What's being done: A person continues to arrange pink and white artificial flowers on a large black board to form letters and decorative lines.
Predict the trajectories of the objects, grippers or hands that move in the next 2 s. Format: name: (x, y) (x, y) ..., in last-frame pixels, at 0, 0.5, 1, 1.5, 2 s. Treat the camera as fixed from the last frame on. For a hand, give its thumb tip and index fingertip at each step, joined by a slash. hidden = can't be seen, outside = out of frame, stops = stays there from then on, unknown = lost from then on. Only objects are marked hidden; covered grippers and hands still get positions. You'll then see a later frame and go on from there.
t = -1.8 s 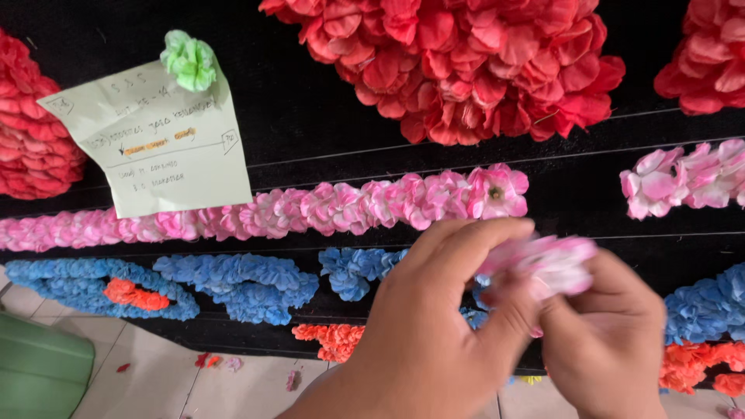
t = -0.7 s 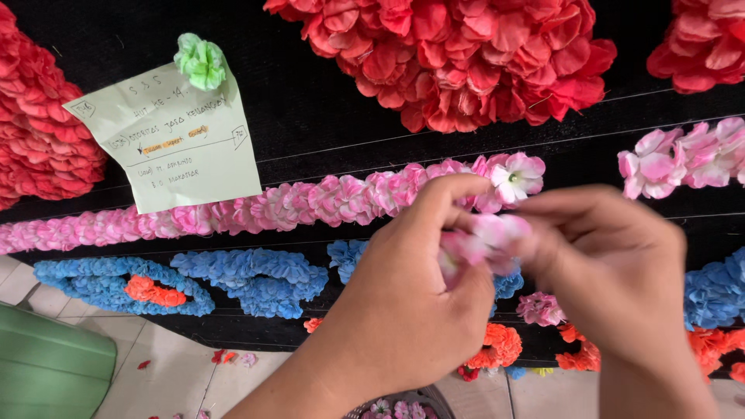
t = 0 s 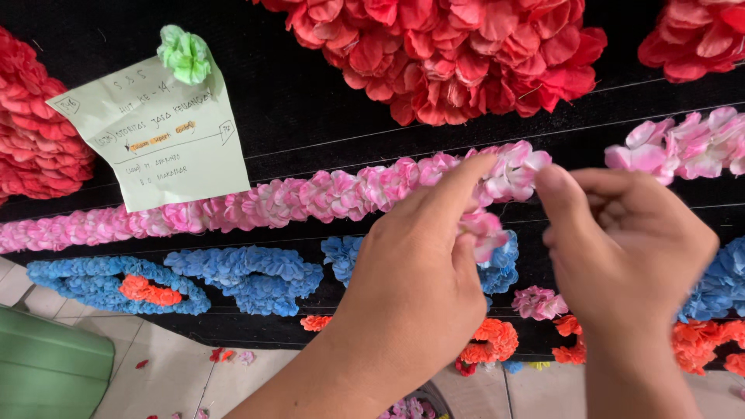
pink and white flower: (481, 233) (533, 162) (551, 168) (551, 168) hidden
pink and white flower: (640, 151) (640, 151) (652, 165) (599, 222) (589, 157)
left hand: (452, 252)/(495, 163) (487, 275)/(513, 178) (554, 267)/(568, 181) (537, 264)/(547, 236) (519, 261)/(543, 178)
right hand: (553, 165)/(559, 181) (539, 156)/(554, 169) (681, 158)/(687, 183) (593, 216)/(581, 224) (566, 155)/(600, 178)

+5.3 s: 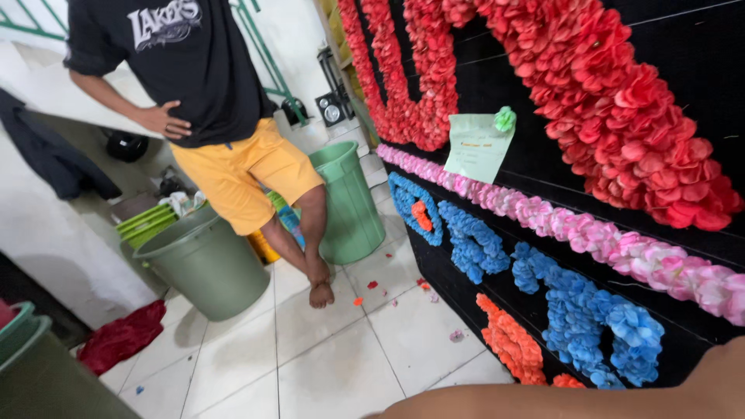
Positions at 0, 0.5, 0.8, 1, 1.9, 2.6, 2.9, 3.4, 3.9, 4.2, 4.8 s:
pink and white flower: hidden hidden hidden outside (700, 368) outside outside outside outside hidden hidden
pink and white flower: hidden hidden hidden hidden hidden hidden hidden (703, 378) (688, 345) (682, 334) outside

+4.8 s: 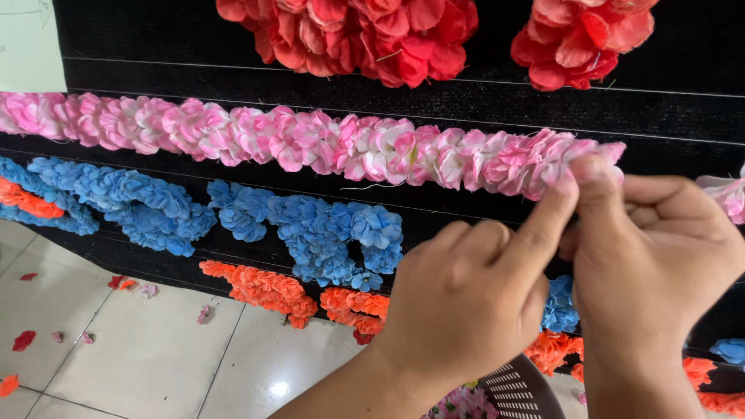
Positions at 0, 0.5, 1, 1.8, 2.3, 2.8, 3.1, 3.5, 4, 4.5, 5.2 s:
pink flower: hidden (724, 225) (631, 235) (613, 175) hidden hidden hidden hidden hidden hidden hidden
pink and white flower: hidden hidden (536, 281) (540, 265) (681, 163) (700, 172) (666, 165) (681, 176) (681, 176) hidden hidden
pink and white flower: hidden hidden hidden hidden hidden hidden outside outside (689, 274) (666, 171) (685, 180)
pink flower: hidden hidden hidden hidden hidden hidden hidden hidden (619, 286) (567, 264) outside
left hand: (523, 267)/(558, 189) (599, 302)/(594, 232) (538, 298)/(550, 242) (521, 282)/(545, 233) (542, 266)/(618, 189) (537, 256)/(607, 163) (533, 256)/(608, 161) (586, 281)/(668, 186) (668, 295)/(655, 269) (540, 277)/(625, 183) (571, 309)/(688, 196)
right hand: (602, 163)/(608, 198) (711, 244)/(689, 236) (637, 219)/(628, 241) (592, 195)/(617, 208) (669, 147)/(672, 187) (685, 161)/(678, 187) (641, 156)/(637, 174) outside (664, 292)/(706, 231) (664, 167)/(660, 190) outside/(741, 241)

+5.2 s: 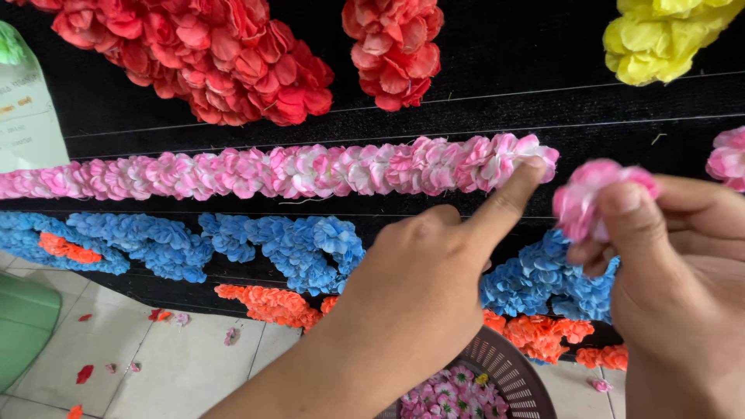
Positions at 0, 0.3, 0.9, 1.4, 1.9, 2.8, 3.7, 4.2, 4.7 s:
pink flower: (600, 198) (539, 155) (548, 156) hidden hidden hidden hidden hidden hidden
pink and white flower: hidden hidden (602, 175) (578, 156) (578, 156) hidden hidden hidden hidden
pink and white flower: (730, 158) (730, 158) (730, 158) (730, 158) (630, 231) (608, 157) hidden hidden hidden
pink flower: hidden hidden hidden hidden hidden (593, 225) (683, 170) (588, 149) hidden
left hand: (458, 279)/(531, 172) (468, 253)/(502, 155) (463, 244)/(531, 158) (497, 228)/(559, 160) (630, 263)/(614, 208) (541, 264)/(618, 167) (540, 252)/(603, 161) outside/(512, 397) (683, 340)/(664, 222)
right hand: (606, 192)/(597, 203) (538, 139)/(559, 158) (622, 172)/(629, 174) outside/(722, 178) (612, 250)/(616, 235) (624, 223)/(630, 221) (694, 161)/(692, 177) unknown

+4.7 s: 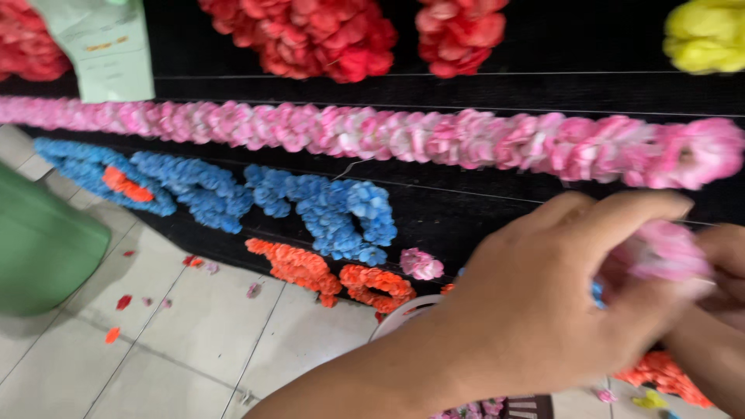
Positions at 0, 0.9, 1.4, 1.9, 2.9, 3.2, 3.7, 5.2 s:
pink and white flower: (663, 254) (717, 154) hidden hidden hidden hidden hidden hidden
pink flower: hidden (734, 209) outside outside hidden hidden hidden hidden
pink flower: hidden hidden hidden hidden (709, 211) outside outside hidden
pink flower: hidden hidden hidden hidden hidden (714, 225) outside hidden
left hand: (664, 294)/(671, 201) (606, 244)/(667, 167) (579, 233)/(636, 138) (732, 271)/(730, 201) (685, 238)/(740, 167) (725, 248)/outside (713, 255)/outside (378, 312)/(358, 306)

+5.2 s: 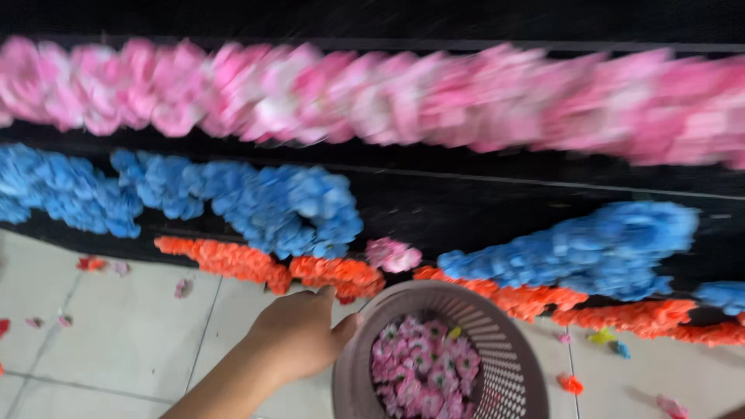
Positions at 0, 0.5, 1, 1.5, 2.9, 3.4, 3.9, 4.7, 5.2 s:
brown plastic basket: (440, 361) (496, 405) (588, 361) (638, 412) stops
small yellow flower: (454, 333) hidden hidden hidden outside outside outside stops
bunch of pink and white flowers: hidden hidden hidden (703, 394) outside outside outside outside outside
left hand: (358, 323)/(328, 310) (413, 352)/(411, 356) (562, 359)/(531, 340) outside outside outside outside outside outside

